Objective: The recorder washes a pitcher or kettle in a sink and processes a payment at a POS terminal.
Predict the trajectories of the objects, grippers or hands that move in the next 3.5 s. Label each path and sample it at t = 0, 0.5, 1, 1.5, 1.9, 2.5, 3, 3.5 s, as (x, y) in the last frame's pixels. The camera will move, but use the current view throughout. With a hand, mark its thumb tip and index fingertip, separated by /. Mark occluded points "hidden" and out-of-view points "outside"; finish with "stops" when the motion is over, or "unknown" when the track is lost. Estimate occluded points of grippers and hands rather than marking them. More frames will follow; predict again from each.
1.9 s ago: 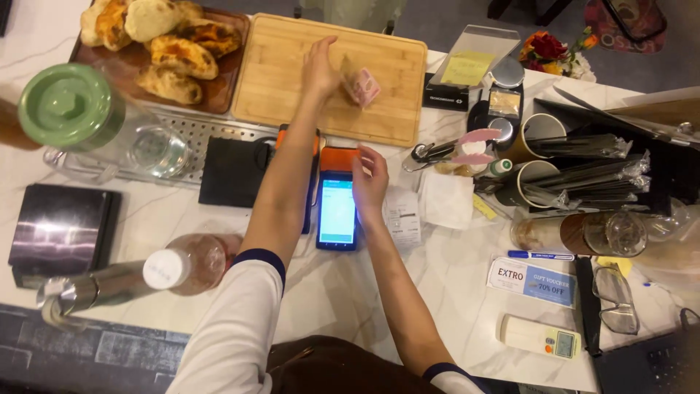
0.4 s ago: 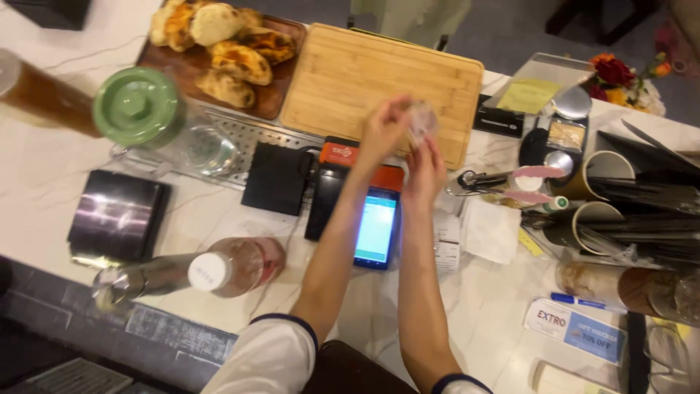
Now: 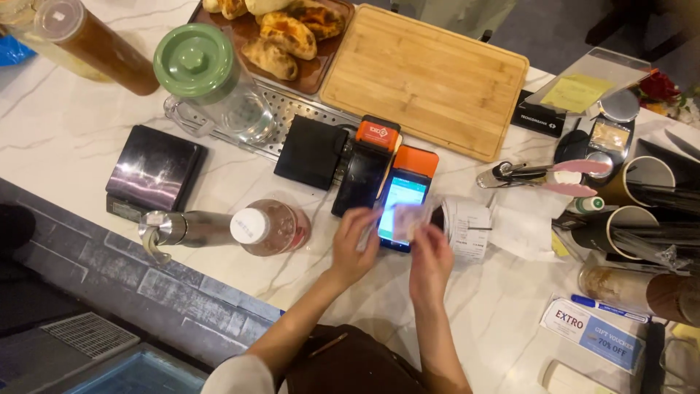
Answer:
pink and yellow banknotes: (410, 221) (399, 301) (392, 302) (397, 310) (398, 302) (390, 299) (382, 300) (358, 266)
left hand: (378, 228)/(380, 207) (380, 289)/(389, 281) (383, 296)/(390, 287) (391, 293)/(394, 293) (393, 292)/(393, 296) (388, 288)/(393, 288) (382, 285)/(387, 276) (359, 255)/(363, 252)
right hand: (422, 234)/(424, 225) (419, 309)/(419, 293) (409, 314)/(414, 294) (417, 304)/(418, 294) (418, 301)/(421, 284) (409, 305)/(417, 287) (401, 308)/(411, 284) outside

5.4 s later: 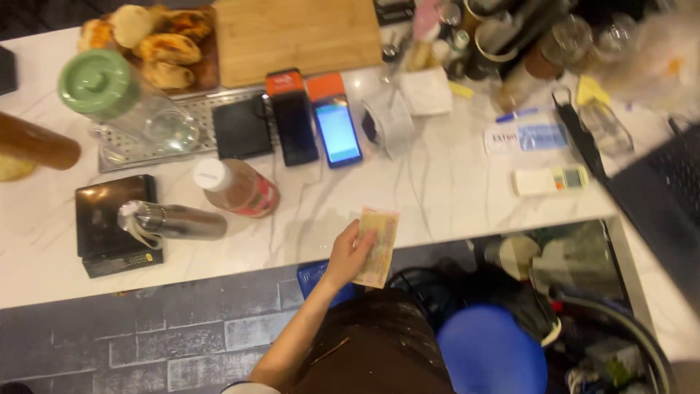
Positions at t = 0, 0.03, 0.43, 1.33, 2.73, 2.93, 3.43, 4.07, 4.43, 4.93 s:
pink and yellow banknotes: (375, 248) (371, 244) (329, 188) (318, 175) (332, 220) (335, 241) (355, 272) (432, 281) (449, 263) (455, 273)
blue banknote: hidden hidden (313, 29) (313, 43) (367, 233) (370, 258) (390, 292) (494, 297) (512, 288) hidden
dark cash drawer: hidden hidden hidden hidden hidden hidden (495, 253) (513, 269) stops
left hand: (374, 233)/(376, 227) (369, 229)/(372, 224) (321, 177)/(326, 174) (307, 173)/(311, 167) (351, 230)/(347, 222) (352, 250)/(351, 240) (374, 285)/(369, 276) (440, 269)/(433, 265) (457, 245)/(447, 245) (461, 246)/(450, 245)

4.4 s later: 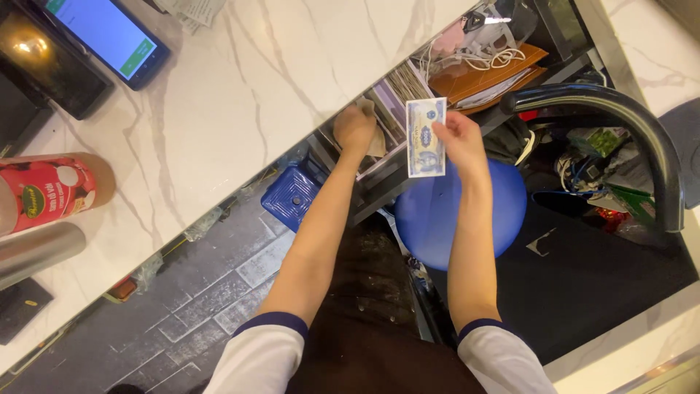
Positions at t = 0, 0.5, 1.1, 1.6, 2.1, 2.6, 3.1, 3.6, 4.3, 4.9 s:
pink and yellow banknotes: (372, 131) (382, 140) hidden hidden (369, 146) (354, 162) (342, 170) (358, 160) (371, 157) (371, 152)
left hand: (370, 105)/(362, 111) (374, 105)/(364, 110) (370, 100)/(360, 97) (356, 98)/(358, 107) (349, 129)/(337, 118) (336, 152)/(331, 142) (325, 156)/(324, 153) (348, 131)/(343, 121) (354, 125)/(350, 115) (358, 119)/(353, 110)
right hand: (432, 124)/(430, 116) (394, 91)/(391, 76) (371, 96)/(377, 89) (371, 98)/(376, 81) (376, 113)/(371, 97) (364, 103)/(370, 96) (381, 109)/(376, 101) (368, 148)/(362, 138) (379, 142)/(368, 136) (381, 147)/(371, 139)

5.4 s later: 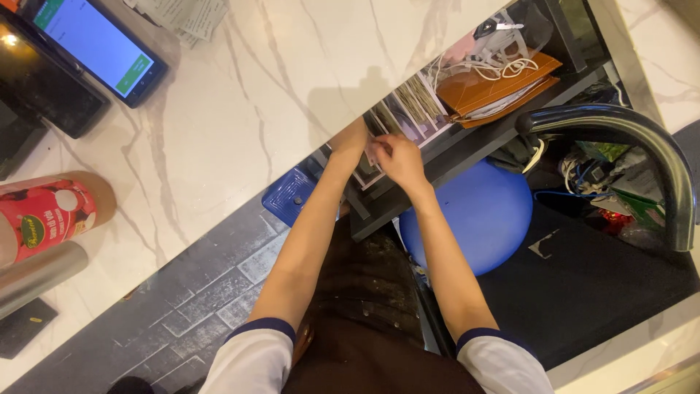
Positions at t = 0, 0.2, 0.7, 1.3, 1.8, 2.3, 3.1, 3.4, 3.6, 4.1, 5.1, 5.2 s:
dark cash drawer: (456, 109) (456, 109) (456, 109) (459, 104) (458, 79) hidden hidden hidden hidden hidden hidden hidden
blue swivel stool: (468, 217) (468, 217) (468, 217) (468, 217) (468, 217) (468, 217) (468, 218) (467, 218) (464, 208) (465, 159) hidden hidden
left hand: (354, 103)/(350, 100) (352, 110)/(349, 107) (358, 120)/(350, 113) (345, 183)/(351, 175) (346, 175)/(338, 164) (338, 210)/(343, 196) (409, 210)/(396, 188) (424, 204)/(413, 187) (422, 199)/(406, 187) (393, 230)/(390, 222) outside outside
right hand: (379, 146)/(378, 140) (361, 160)/(365, 148) (366, 150)/(363, 139) (366, 149)/(372, 146) (385, 165)/(407, 142) (408, 224)/(427, 212) (522, 389)/outside (517, 390)/outside (518, 392)/outside outside outside outside

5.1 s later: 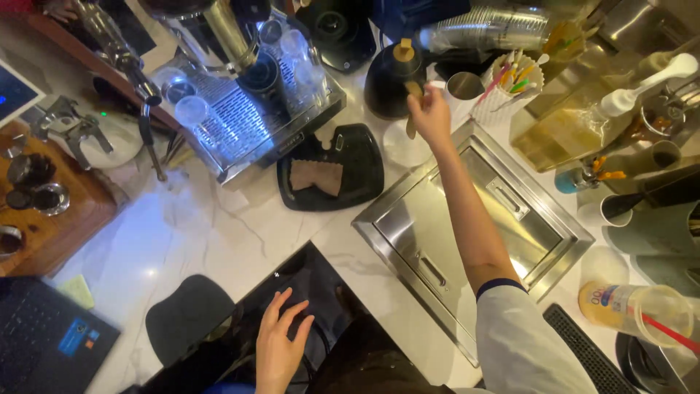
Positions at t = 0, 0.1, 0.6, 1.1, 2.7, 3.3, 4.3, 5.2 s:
black gooseneck kettle: (395, 83) (396, 81) (410, 104) outside outside outside outside outside
black kettle lid with wooden knob: (402, 56) (403, 56) (420, 87) outside hidden hidden hidden hidden
left hand: (309, 319)/(305, 308) (311, 310)/(305, 294) (316, 284)/(315, 267) outside outside outside outside outside
right hand: (412, 96)/(423, 85) (404, 87)/(413, 90) (443, 124)/(444, 143) outside outside outside outside outside

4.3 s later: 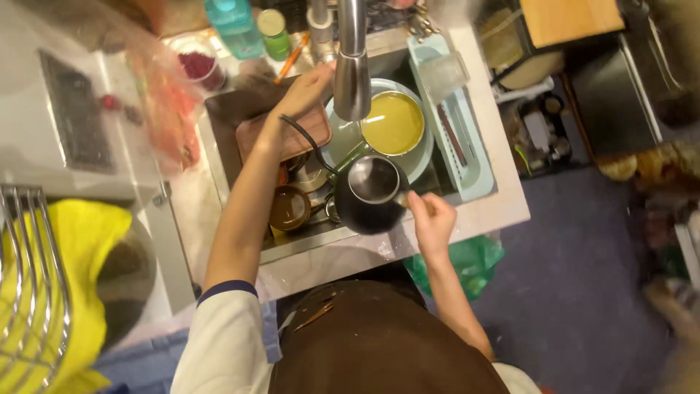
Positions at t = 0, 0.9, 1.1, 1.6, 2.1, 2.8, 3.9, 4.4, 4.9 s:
black gooseneck kettle: (372, 194) (349, 140) (349, 140) (349, 141) (349, 138) (355, 163) (367, 166) (360, 177) (365, 158)
dark red scrubbing cloth: (198, 66) (198, 66) (205, 52) (190, 19) (196, 20) (313, 96) (366, 152) hidden hidden
left hand: (324, 68)/(332, 58) (207, 74)/(206, 68) (205, 53)/(203, 48) outside outside/(174, 4) (335, 67)/(334, 72) (361, 158)/(369, 151) (358, 185)/(366, 183) (359, 173)/(363, 172)
right hand: (413, 196)/(416, 210) (390, 133)/(394, 150) (391, 132)/(396, 150) (391, 133)/(394, 150) (389, 132)/(392, 150) (389, 154)/(397, 169) (394, 161)/(402, 177) stops

